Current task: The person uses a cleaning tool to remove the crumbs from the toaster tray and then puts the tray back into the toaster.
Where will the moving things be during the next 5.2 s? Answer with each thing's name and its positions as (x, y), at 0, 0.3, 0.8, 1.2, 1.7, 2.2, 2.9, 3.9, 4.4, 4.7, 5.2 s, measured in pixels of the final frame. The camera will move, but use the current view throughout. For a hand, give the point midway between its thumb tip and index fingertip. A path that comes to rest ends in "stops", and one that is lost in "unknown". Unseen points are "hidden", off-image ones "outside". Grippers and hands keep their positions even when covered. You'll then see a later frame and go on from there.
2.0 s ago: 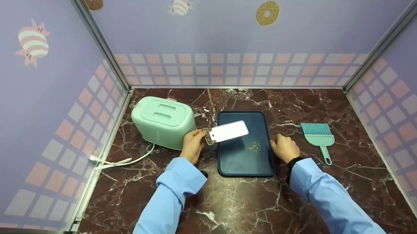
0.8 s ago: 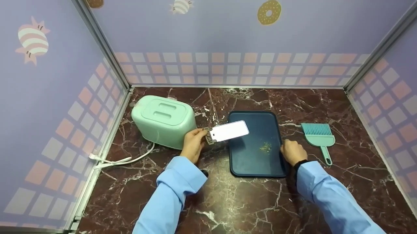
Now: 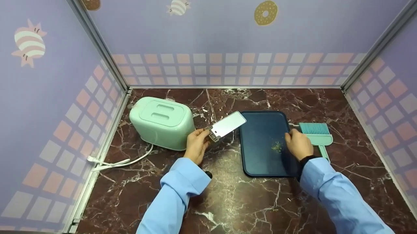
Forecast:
silver toaster crumb tray: (227, 125) (230, 124) (235, 120) (238, 120) (235, 118) (229, 119) (225, 121) (219, 132) (215, 140) (212, 144) (209, 144)
left hand: (206, 128) (212, 128) (220, 129) (222, 130) (221, 129) (228, 135) (230, 140) (164, 95) (162, 99) stops
right hand: (285, 133) (258, 131) (232, 135) (230, 136) (232, 133) (237, 129) (239, 128) (233, 135) (230, 140) (227, 143) (224, 143)

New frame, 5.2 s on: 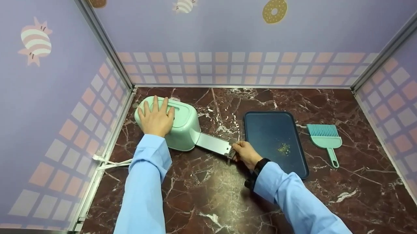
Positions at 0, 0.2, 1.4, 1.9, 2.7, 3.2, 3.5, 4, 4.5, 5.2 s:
silver toaster crumb tray: (214, 145) (214, 145) (213, 145) (210, 145) (208, 144) (207, 143) (206, 143) (204, 142) (201, 142) (200, 142)
right hand: (230, 144) (228, 144) (225, 142) (221, 143) (217, 143) (215, 141) (215, 141) (210, 141) (205, 142) (200, 141)

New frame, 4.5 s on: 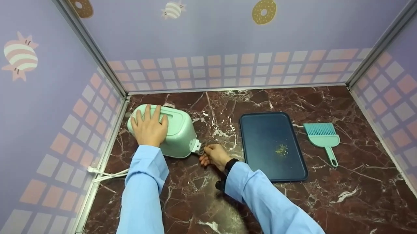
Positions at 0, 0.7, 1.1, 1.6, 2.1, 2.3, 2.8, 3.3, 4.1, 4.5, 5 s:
right hand: (201, 148) (196, 147) (195, 148) (194, 147) (194, 147) (194, 147) (197, 144) (197, 141) (192, 148) stops

